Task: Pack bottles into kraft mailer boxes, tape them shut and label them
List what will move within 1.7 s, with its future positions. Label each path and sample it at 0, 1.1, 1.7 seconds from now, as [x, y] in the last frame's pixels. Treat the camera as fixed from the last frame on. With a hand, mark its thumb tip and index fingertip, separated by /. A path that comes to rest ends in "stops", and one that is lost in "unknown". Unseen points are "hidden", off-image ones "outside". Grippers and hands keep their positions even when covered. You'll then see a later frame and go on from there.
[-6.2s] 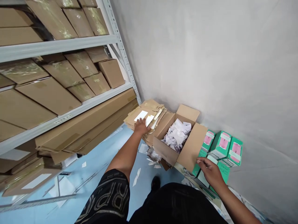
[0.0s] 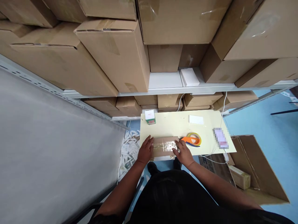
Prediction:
kraft mailer box with white labels: [164, 148] [164, 149] [158, 155]
orange and blue tape dispenser: [191, 140] [185, 136] [162, 147]
left hand: [152, 144]/[154, 137] [157, 149]/[157, 144] [149, 143]/[154, 144]
right hand: [173, 148]/[173, 140] [189, 140]/[190, 141] [163, 147]/[169, 149]

